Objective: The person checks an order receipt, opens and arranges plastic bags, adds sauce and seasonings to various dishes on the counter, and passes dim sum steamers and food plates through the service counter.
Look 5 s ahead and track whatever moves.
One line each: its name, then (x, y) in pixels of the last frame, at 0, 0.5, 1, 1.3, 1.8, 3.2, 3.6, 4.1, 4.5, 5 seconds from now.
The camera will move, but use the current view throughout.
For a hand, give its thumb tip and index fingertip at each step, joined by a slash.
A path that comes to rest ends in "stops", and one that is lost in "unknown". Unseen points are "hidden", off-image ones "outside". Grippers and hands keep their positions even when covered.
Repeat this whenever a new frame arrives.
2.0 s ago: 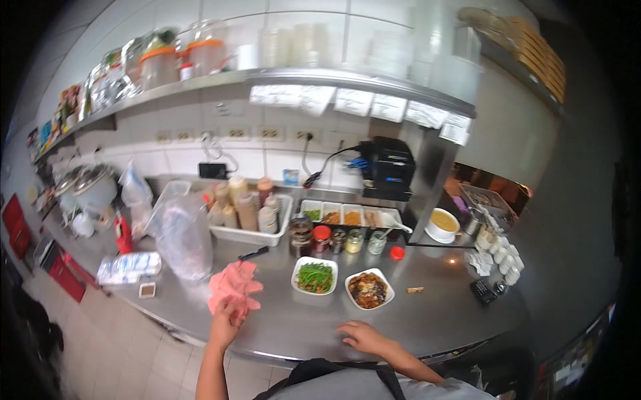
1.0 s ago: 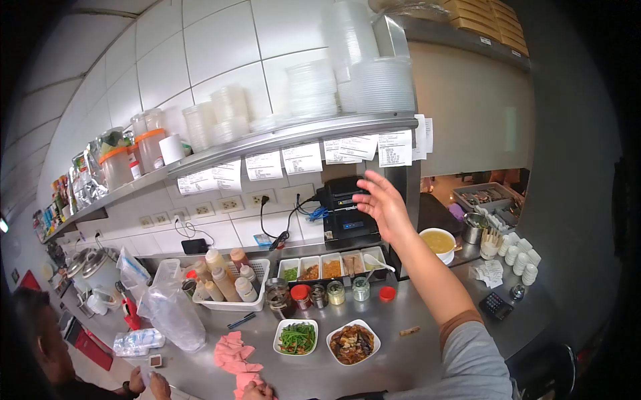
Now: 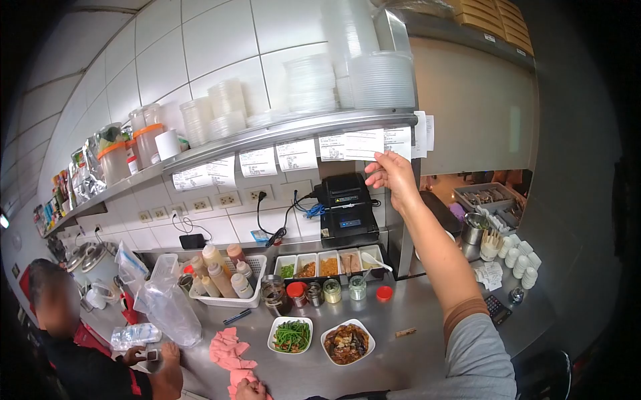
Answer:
white order receipt: (364, 144) (368, 148) (360, 175) (353, 172) (355, 145) (348, 145) stops
right hand: (377, 153)/(372, 160) (377, 154)/(370, 153) (369, 179)/(363, 175) (363, 176)/(356, 173) (366, 142)/(359, 140) (300, 204)/(296, 187) (299, 197)/(294, 171) (306, 186)/(292, 159) (300, 185)/(286, 159) (296, 190)/(278, 162)

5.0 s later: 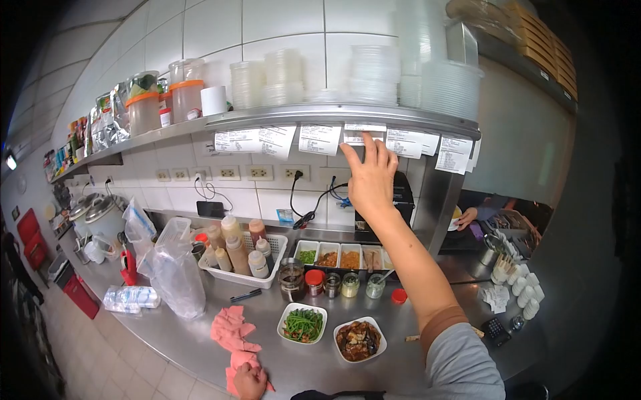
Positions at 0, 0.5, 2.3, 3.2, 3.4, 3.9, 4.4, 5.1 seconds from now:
pink cleaning cloth: (245, 370) (244, 370) (244, 365) (240, 349) (240, 349) (240, 349) (238, 354) (240, 375)
left hand: (264, 372)/(258, 376) (263, 372)/(259, 373) outside (121, 363)/(121, 359) (117, 351)/(118, 347) (118, 308)/(121, 299) (137, 311)/(140, 298) (138, 312)/(141, 299)
right hand: (357, 176)/(347, 144) (365, 179)/(359, 145) (257, 362)/(251, 355) (154, 317)/(152, 319) (144, 300)/(140, 296) (147, 291)/(146, 289) (215, 345)/(217, 337) (222, 364)/(225, 354)

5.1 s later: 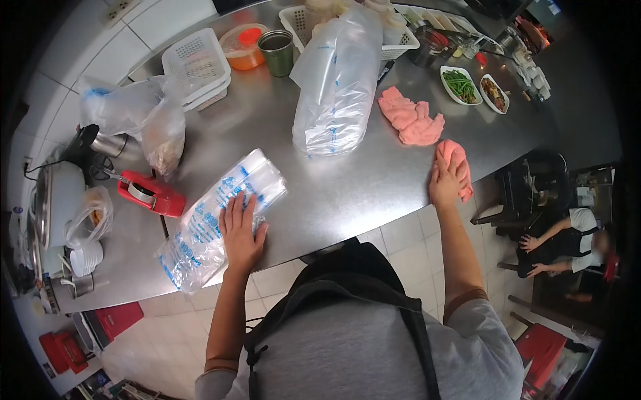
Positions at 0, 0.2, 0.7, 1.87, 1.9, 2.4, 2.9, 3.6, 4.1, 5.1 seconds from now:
pink cleaning cloth: (454, 168) (448, 185) (318, 241) (299, 210) (309, 210) (456, 131) (423, 99) (434, 96) stops
puffed clear plastic bag: (338, 85) (338, 85) (338, 85) (338, 85) (338, 85) (338, 85) (338, 85) (333, 97) (406, 66) (406, 66)
clear plastic bag: hidden hidden hidden hidden hidden hidden hidden hidden (342, 170) (506, 136)
right hand: (438, 169)/(445, 152) (436, 188)/(451, 166) (322, 264)/(310, 244) (309, 222)/(295, 194) (317, 222)/(301, 194) (465, 130)/(461, 112) (410, 94)/(403, 75) (357, 105)/(341, 106) (438, 126)/(445, 95) (468, 137)/(448, 107)

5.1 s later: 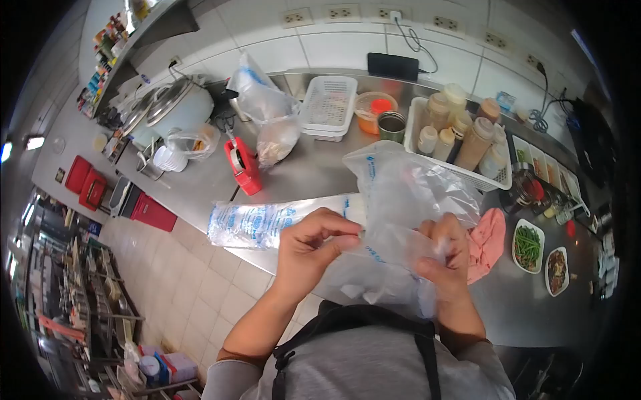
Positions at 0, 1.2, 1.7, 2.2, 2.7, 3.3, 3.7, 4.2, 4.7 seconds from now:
clear plastic bag: (376, 262) (406, 224) (397, 214) (394, 208) (387, 214) (444, 200) stops
clear plastic bag: hidden hidden (429, 273) (424, 279) (409, 288) (467, 272) (489, 279) (473, 280) (440, 264)
left hand: (353, 241)/(354, 229) (376, 199)/(380, 198) (373, 192)/(377, 192) (366, 209)/(368, 207) (333, 228)/(346, 224) (335, 217)/(328, 208) (421, 268)/(439, 247) (420, 256)/(424, 248) (319, 210)/(326, 217)
right hand: (415, 270)/(421, 239) (424, 228)/(418, 221) (432, 217)/(428, 218) (424, 245)/(411, 249) (396, 269)/(393, 271) (466, 262)/(468, 234) (482, 266)/(495, 248) (465, 258)/(467, 258) (444, 309)/(427, 295)

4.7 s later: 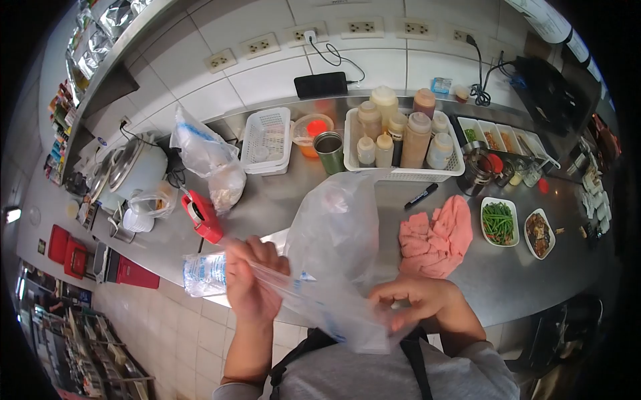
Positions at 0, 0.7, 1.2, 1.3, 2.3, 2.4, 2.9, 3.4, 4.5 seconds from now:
clear plastic bag: (330, 305) (340, 228) (335, 221) (334, 220) (319, 217) stops
clear plastic bag: hidden hidden hidden hidden (285, 280) (285, 284) (255, 287) (307, 283) (301, 285)
left hand: (237, 265)/(250, 267) (318, 260)/(328, 255) (333, 288)/(332, 274) (329, 283)/(326, 269) (306, 317)/(305, 290) (295, 312)/(297, 296) (231, 285)/(235, 283) (314, 290)/(290, 265) (273, 281)/(277, 280)
right hand: (395, 324)/(379, 312) (373, 220)/(361, 219) (367, 299)/(359, 280) (366, 295)/(360, 277) (404, 272)/(402, 261) (374, 293)/(370, 281) (328, 297)/(328, 290) (351, 279)/(354, 278) (393, 276)/(396, 274)

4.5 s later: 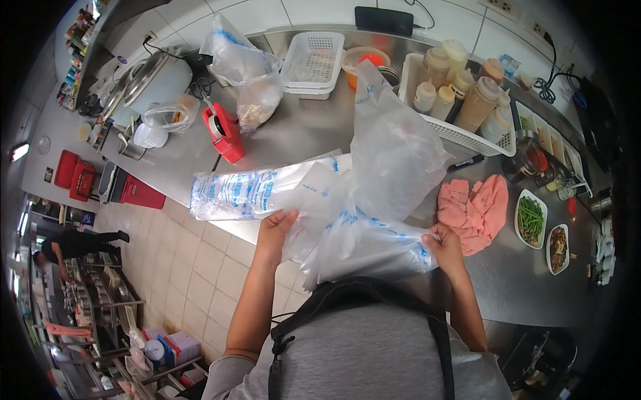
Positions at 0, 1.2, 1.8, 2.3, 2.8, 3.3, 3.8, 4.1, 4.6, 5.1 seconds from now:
pink cleaning cloth: (453, 201) (453, 201) (453, 201) (453, 201) (453, 201) (453, 201) (446, 234) (451, 218) stops
clear plastic bag: (335, 225) (409, 247) (414, 181) (391, 179) (393, 176) (399, 148) stops
clear plastic bag: (376, 250) (386, 246) (386, 246) (386, 246) (386, 246) (382, 238) (337, 237) (364, 241) (345, 252) (376, 254)
left hand: (297, 214)/(300, 213) (372, 225)/(370, 209) (292, 115)/(300, 120) (356, 177)/(357, 176) (368, 192)/(368, 176) (382, 239)/(395, 224) (422, 261)/(434, 242) (333, 263)/(336, 243) (325, 251)/(322, 233) (340, 226)/(344, 232)
right hand: (425, 238)/(428, 236) (392, 258)/(399, 227) (524, 181)/(482, 126) (416, 191)/(413, 173) (402, 198)/(410, 176) (455, 230)/(459, 221) (473, 232)/(476, 224) (428, 241)/(427, 226) (355, 235)/(348, 227) (430, 279)/(432, 268)

